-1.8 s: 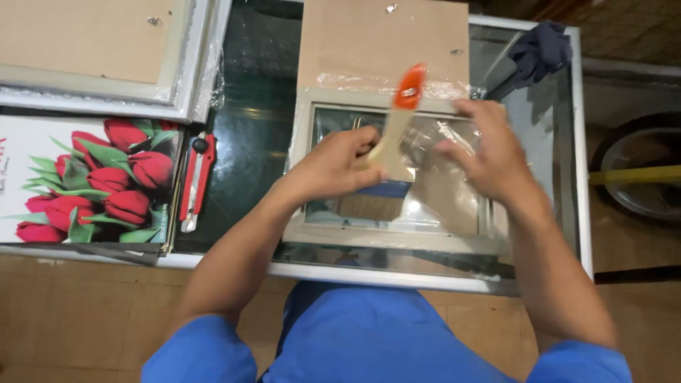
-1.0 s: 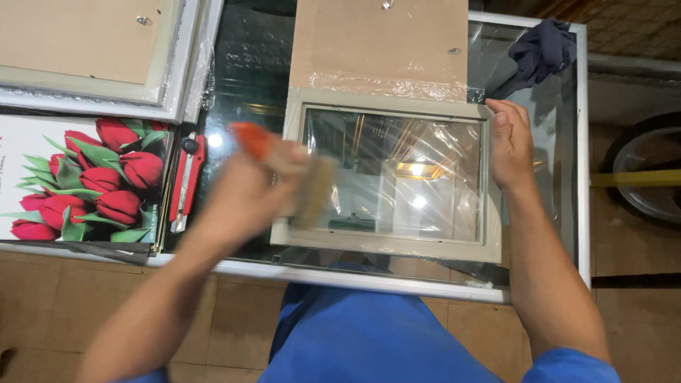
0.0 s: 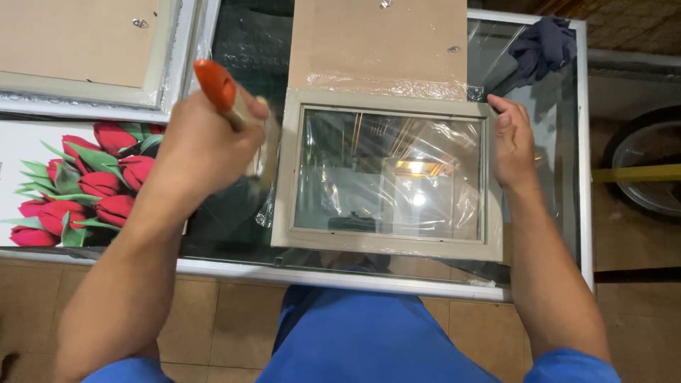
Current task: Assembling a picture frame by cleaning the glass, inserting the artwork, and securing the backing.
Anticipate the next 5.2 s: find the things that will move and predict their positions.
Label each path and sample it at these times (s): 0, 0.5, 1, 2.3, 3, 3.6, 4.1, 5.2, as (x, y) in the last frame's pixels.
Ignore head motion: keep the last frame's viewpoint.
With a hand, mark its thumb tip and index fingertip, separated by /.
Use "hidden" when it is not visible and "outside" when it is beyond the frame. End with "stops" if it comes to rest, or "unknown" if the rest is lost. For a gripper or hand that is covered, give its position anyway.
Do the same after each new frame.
wide paintbrush with orange-tipped handle: (247, 122) (436, 111) (329, 117) (418, 181) (471, 250) (501, 199) (459, 193) (332, 193)
left hand: (250, 133)/(257, 122) (445, 112)/(446, 99) (322, 135)/(350, 121) (413, 200)/(419, 201) (440, 253)/(464, 251) (480, 198)/(487, 200) (466, 201)/(472, 189) (339, 202)/(344, 185)
right hand: (503, 115)/(490, 101) (526, 116)/(506, 94) (508, 115)/(498, 94) (503, 114)/(492, 94) (518, 113)/(492, 93) (557, 111)/(517, 78) (553, 109)/(516, 78) (540, 109)/(512, 85)

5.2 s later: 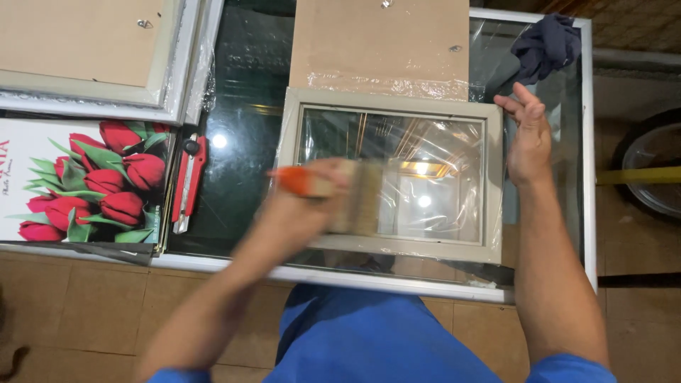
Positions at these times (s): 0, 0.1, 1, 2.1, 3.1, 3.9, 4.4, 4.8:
wide paintbrush with orange-tipped handle: (332, 189) (260, 181) (250, 123) (326, 152) (559, 157) stops
left hand: (340, 199)/(345, 183) (276, 185)/(279, 180) (266, 139)/(268, 124) (354, 185)/(349, 160) (224, 169)/(207, 157) unknown
right hand: (544, 107)/(516, 84) (540, 108)/(515, 86) (481, 135)/(481, 103) (378, 211)/(372, 138) (587, 165)/(587, 148) (489, 203)/(498, 180) (485, 205)/(494, 181) (476, 209)/(482, 175)

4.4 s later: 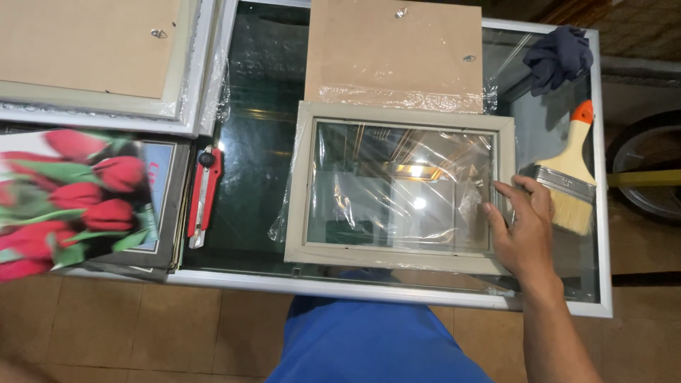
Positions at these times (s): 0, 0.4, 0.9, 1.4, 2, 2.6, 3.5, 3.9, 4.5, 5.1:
red tulip print sheet: hidden hidden (428, 186) (433, 184) (450, 178) (413, 189) (416, 186) (398, 192) stops
right hand: (488, 209)/(497, 186) (482, 214)/(487, 181) (541, 211)/(539, 180) (521, 241)/(534, 241) (560, 206)/(568, 197) (497, 207)/(504, 185) (509, 219)/(518, 208) (463, 226)/(477, 196) (414, 206)/(433, 161) (391, 257)/(388, 183)

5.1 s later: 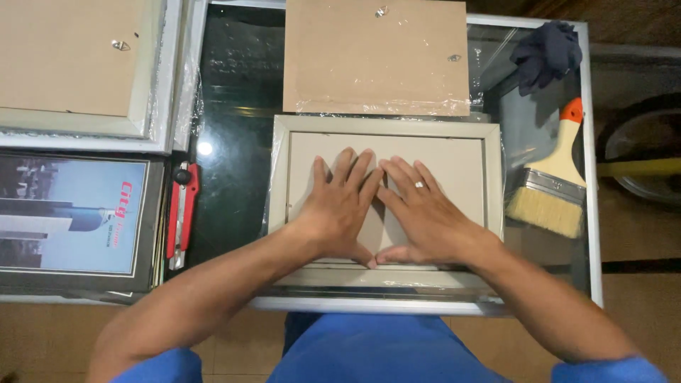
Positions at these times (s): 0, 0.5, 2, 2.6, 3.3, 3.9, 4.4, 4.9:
brown backing board with metal hangers: (376, 54) (376, 54) (376, 54) (376, 54) (377, 50) (382, 107) (387, 169) (457, 74)
clear plastic film: (383, 90) (383, 90) (390, 189) (381, 193) (380, 193) (373, 187) (371, 184) (368, 181)
left hand: (374, 261)/(376, 166) (314, 239)/(316, 157) (298, 199)/(309, 191) (399, 292)/(404, 218) (397, 289)/(400, 239) (396, 278)/(405, 237) (395, 275)/(404, 233) (425, 277)/(418, 217)
right hand: (381, 262)/(375, 185) (446, 228)/(451, 160) (485, 211)/(474, 202) (430, 156)/(428, 119) (390, 63)/outside unknown

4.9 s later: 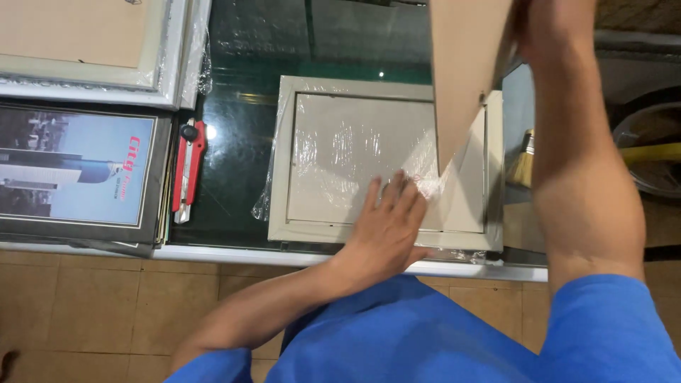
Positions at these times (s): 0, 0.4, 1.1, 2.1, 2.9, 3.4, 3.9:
brown backing board with metal hangers: (470, 48) (349, 101) (391, 149) (395, 163) (392, 160) stops
clear plastic film: (378, 157) (351, 202) hidden hidden hidden hidden hidden
left hand: (430, 252)/(425, 193) (436, 249)/(454, 226) (439, 249)/(451, 227) (350, 225)/(308, 170) (321, 171)/(312, 143) (331, 87)/(333, 82) (319, 91)/(318, 89)
right hand: (442, 31)/(452, 42) (398, 56)/(408, 57) (473, 225)/(428, 179) (455, 244)/(472, 188) (462, 178)/(468, 158) (464, 102)/(466, 101) (468, 108)/(470, 112)

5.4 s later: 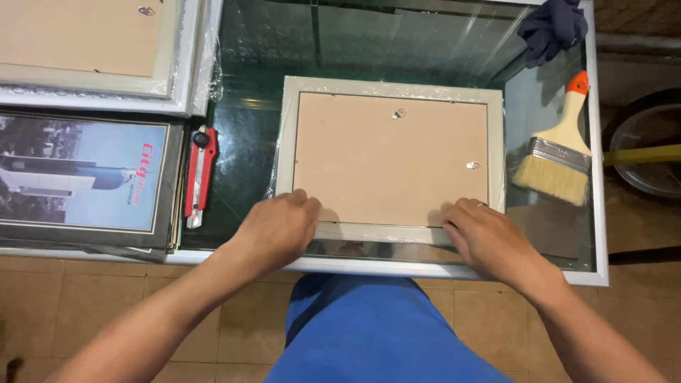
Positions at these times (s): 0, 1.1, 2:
left hand: (311, 218)/(304, 216) (309, 186)/(300, 190) (323, 85)/(323, 83)
right hand: (449, 227)/(449, 226) (464, 195)/(464, 201) (458, 99)/(457, 94)

